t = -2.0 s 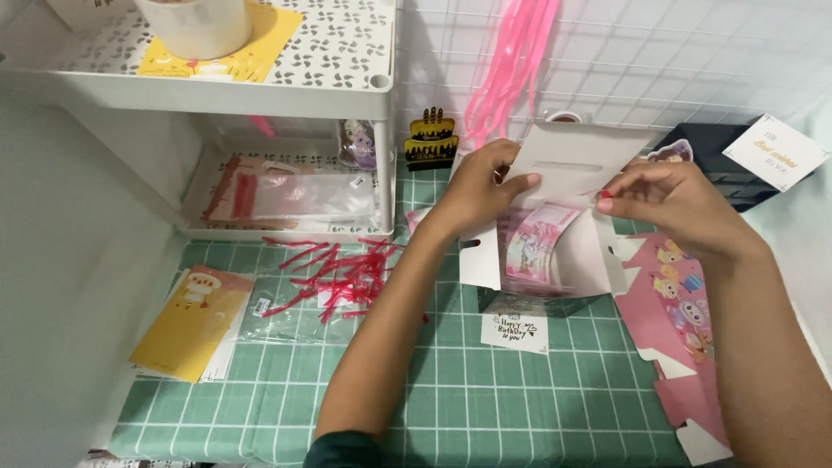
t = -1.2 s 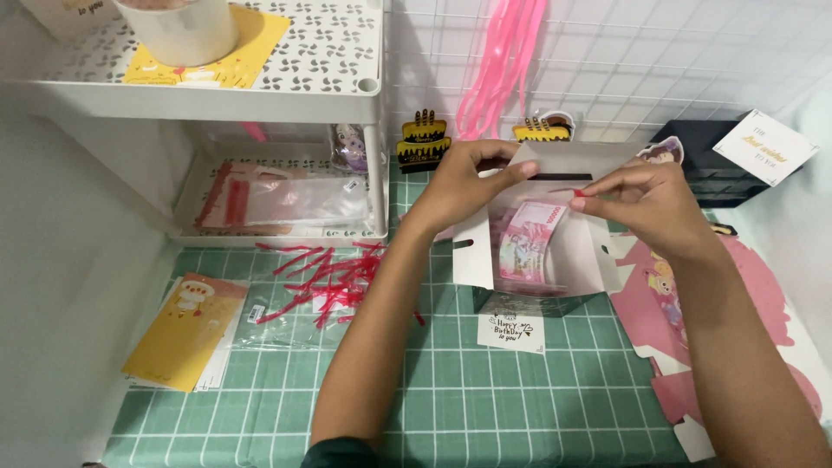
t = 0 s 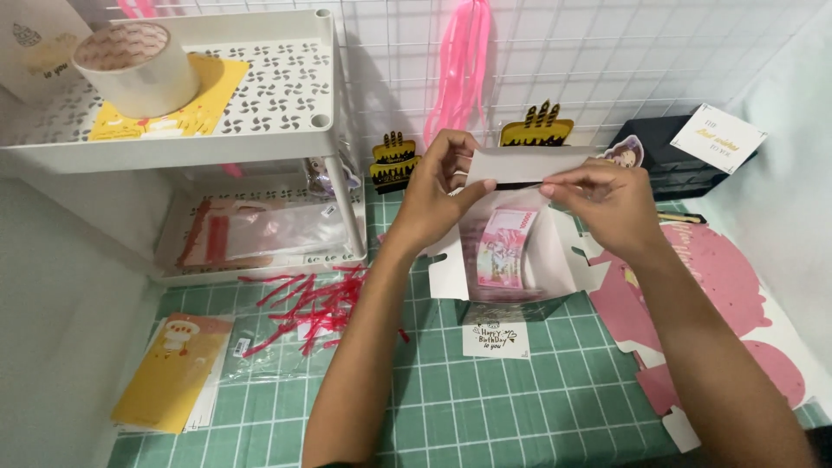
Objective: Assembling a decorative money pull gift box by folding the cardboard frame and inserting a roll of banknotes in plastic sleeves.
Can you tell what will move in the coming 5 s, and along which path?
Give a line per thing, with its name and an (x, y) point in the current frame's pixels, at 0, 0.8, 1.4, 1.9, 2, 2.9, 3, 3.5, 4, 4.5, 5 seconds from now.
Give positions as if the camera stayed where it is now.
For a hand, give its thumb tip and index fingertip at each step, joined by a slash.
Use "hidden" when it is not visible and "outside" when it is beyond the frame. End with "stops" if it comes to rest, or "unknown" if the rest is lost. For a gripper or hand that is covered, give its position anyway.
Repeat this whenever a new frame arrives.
red adhesive backing strip: (539, 187) (545, 183) (537, 184) (526, 194) (526, 194) (526, 191) (519, 194) (514, 189) (531, 195) (539, 193) (547, 189)
left hand: (490, 186)/(476, 152) (491, 170)/(507, 155) (482, 194)/(500, 154) (489, 189)/(502, 151) (484, 189)/(502, 150) (479, 192)/(500, 164) (477, 193)/(501, 163) (494, 201)/(504, 177) (489, 195)/(502, 179) (476, 192)/(498, 166) (480, 189)/(458, 164)
right hand: (541, 193)/(544, 178) (547, 186)/(547, 177) (546, 185)/(542, 183) (534, 195)/(532, 194) (531, 193)/(527, 196) (523, 198)/(527, 180) (517, 203)/(523, 179) (525, 190)/(528, 174) (515, 207)/(520, 183) (530, 211)/(574, 146) (537, 203)/(555, 177)

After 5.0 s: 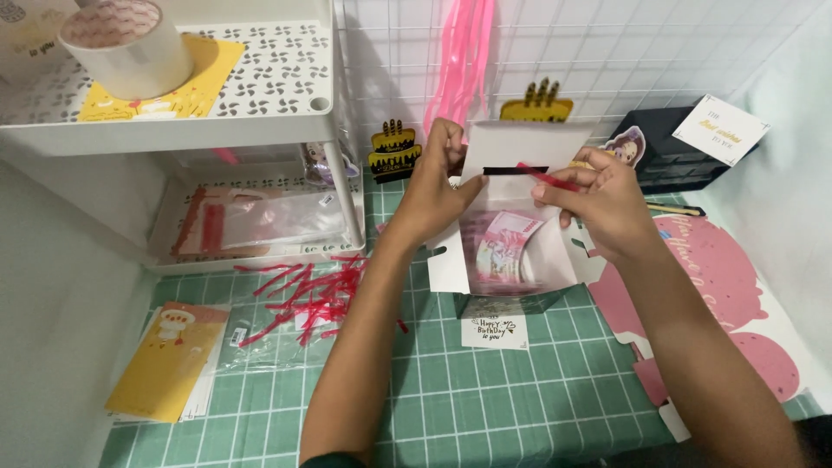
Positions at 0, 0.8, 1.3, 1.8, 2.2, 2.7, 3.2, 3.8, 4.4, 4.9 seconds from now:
red adhesive backing strip: (549, 178) (568, 158) (563, 171) (553, 179) (580, 171) (560, 157) (527, 178) (510, 165) (500, 163) (497, 162)
left hand: (481, 178)/(459, 151) (482, 181)/(473, 143) (488, 185)/(486, 122) (491, 183)/(490, 186) (501, 180)/(485, 196) (500, 174)/(496, 180) (503, 173)/(508, 165) (501, 177)/(478, 198) stops
right hand: (538, 192)/(557, 166) (570, 181)/(595, 134) (561, 200)/(537, 145) (555, 199)/(530, 144) (582, 196)/(618, 161) (563, 183)/(556, 170) (534, 195)/(523, 174) (528, 167)/(520, 168) (492, 175)/(498, 159) (496, 161)/(497, 166)

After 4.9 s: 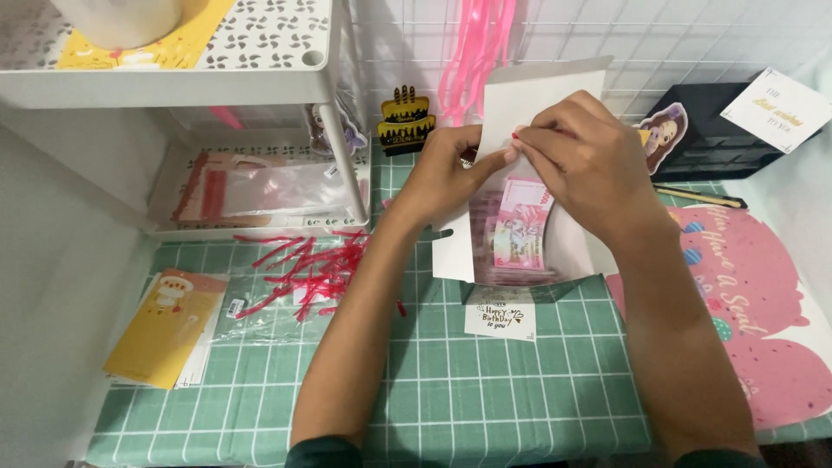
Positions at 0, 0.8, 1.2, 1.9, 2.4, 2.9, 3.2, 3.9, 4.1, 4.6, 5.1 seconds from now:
white cardboard gift box: (528, 191) (528, 197) (532, 201) (538, 206) (538, 204) (536, 204) stops
red adhesive backing strip: (517, 135) (544, 135) (613, 106) (656, 205) (642, 180) (626, 152) (631, 161) hidden hidden hidden (607, 178)
left hand: (517, 150)/(496, 172) (516, 151)/(497, 172) (517, 149)/(512, 162) (521, 153)/(519, 161) (530, 153)/(521, 159) (525, 154)/(519, 155) (526, 154)/(519, 156) (527, 150)/(519, 158) (529, 157)/(521, 157) (509, 156)/(509, 156) (508, 154)/(510, 156)
right hand: (516, 134)/(517, 140) (550, 117)/(554, 130) (657, 72)/(656, 85) (647, 180)/(643, 189) (604, 237)/(601, 169) (636, 158)/(608, 188) (644, 163)/(660, 145) (571, 167)/(575, 166) (568, 163)/(572, 166) (586, 181)/(579, 172) (582, 180)/(573, 176)

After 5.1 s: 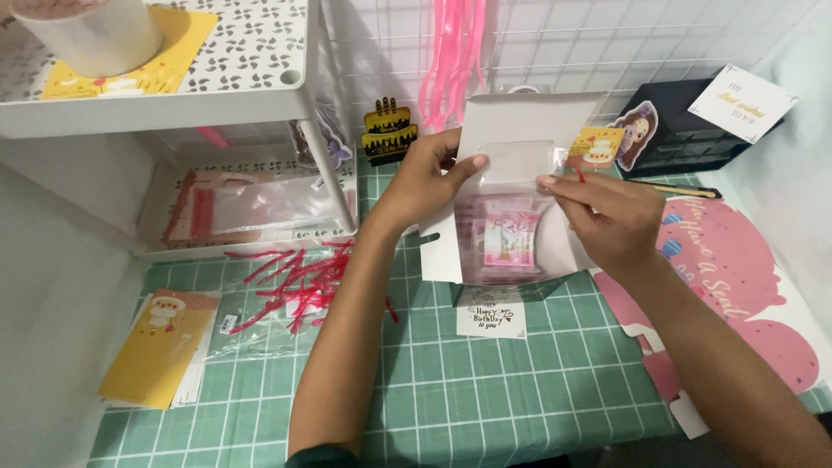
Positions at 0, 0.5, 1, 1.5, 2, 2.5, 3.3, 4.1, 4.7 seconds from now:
white cardboard gift box: (510, 200) (509, 200) (506, 198) (501, 194) (501, 193) (500, 198) (501, 197) (506, 181) (505, 179)
pink banknotes in plastic sleeves: (508, 234) (507, 233) (509, 218) (526, 211) (499, 218) (486, 220) (485, 225) (500, 215) (498, 207)
red adhesive backing strip: (578, 175) (561, 201) (589, 103) (597, 103) (581, 122) (574, 140) (545, 141) (560, 123) (561, 135)
left hand: (485, 158)/(486, 159) (481, 158)/(484, 160) (485, 155)/(492, 159) (484, 154)/(478, 168) (489, 164)/(496, 153) (487, 161)/(490, 154) (487, 153)/(487, 159) (483, 139)/(458, 114) (478, 156)/(497, 144)
right hand: (555, 178)/(546, 175) (542, 192)/(533, 192) (526, 143)/(543, 147) (561, 135)/(556, 136) (523, 167)/(539, 152) (515, 173)/(540, 141) (503, 166)/(508, 180) (513, 162)/(520, 145) (509, 156)/(526, 128)

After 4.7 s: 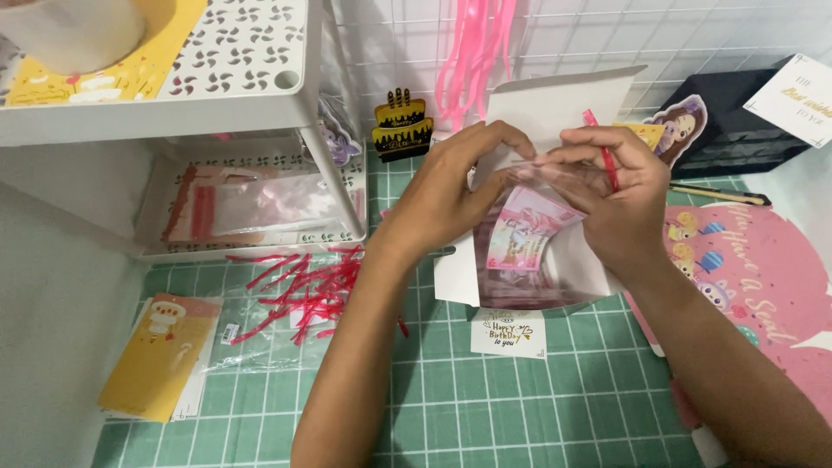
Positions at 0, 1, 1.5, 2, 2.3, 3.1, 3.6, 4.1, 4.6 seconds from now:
pink banknotes in plastic sleeves: (525, 231) (549, 225) (551, 224) (553, 226) (551, 224) (548, 221) stops
red adhesive backing strip: (605, 149) (650, 102) (658, 94) (661, 93) (660, 92) stops
left hand: (505, 172)/(529, 161) (507, 176)/(518, 155) (502, 166)/(484, 117) (509, 162)/(502, 163) (511, 163)/(506, 166) (513, 168)/(496, 173) (522, 167)/(499, 175) (520, 165)/(505, 170) (517, 160)/(494, 173)
right hand: (540, 171)/(562, 139) (580, 155)/(589, 154) (586, 145)/(595, 147) (589, 143)/(599, 160) (585, 140)/(596, 156) (583, 134)/(593, 153) (589, 131)/(593, 149) (586, 131)/(590, 145) (582, 132)/(592, 141)

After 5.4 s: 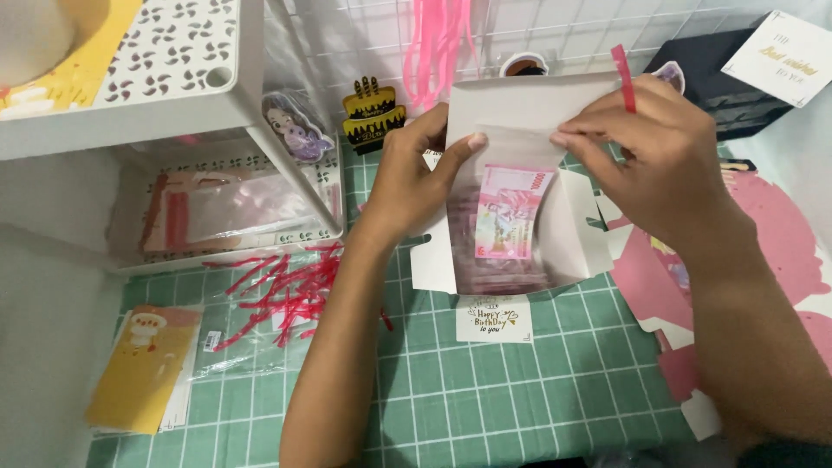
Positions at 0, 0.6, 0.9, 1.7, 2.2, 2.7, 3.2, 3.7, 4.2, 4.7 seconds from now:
red adhesive backing strip: (625, 79) (636, 62) (636, 60) (635, 59) (635, 60) (635, 58) (674, 39) (625, 42) (610, 66) (575, 88)
left hand: (481, 137)/(446, 158) (479, 138)/(477, 137) (483, 139)/(488, 118) (482, 136)/(483, 137) (481, 134)/(481, 139) (481, 131)/(472, 145) (482, 133)/(488, 127) (490, 138)/(470, 160) (494, 141)/(464, 168) (490, 139)/(494, 144)
right hand: (554, 128)/(569, 136) (555, 115)/(571, 124) (555, 116)/(574, 130) (560, 110)/(573, 118) (559, 111)/(573, 117) (553, 139)/(573, 114) (511, 156)/(618, 104) (513, 156)/(614, 50) (509, 147)/(609, 59) (524, 133)/(559, 142)

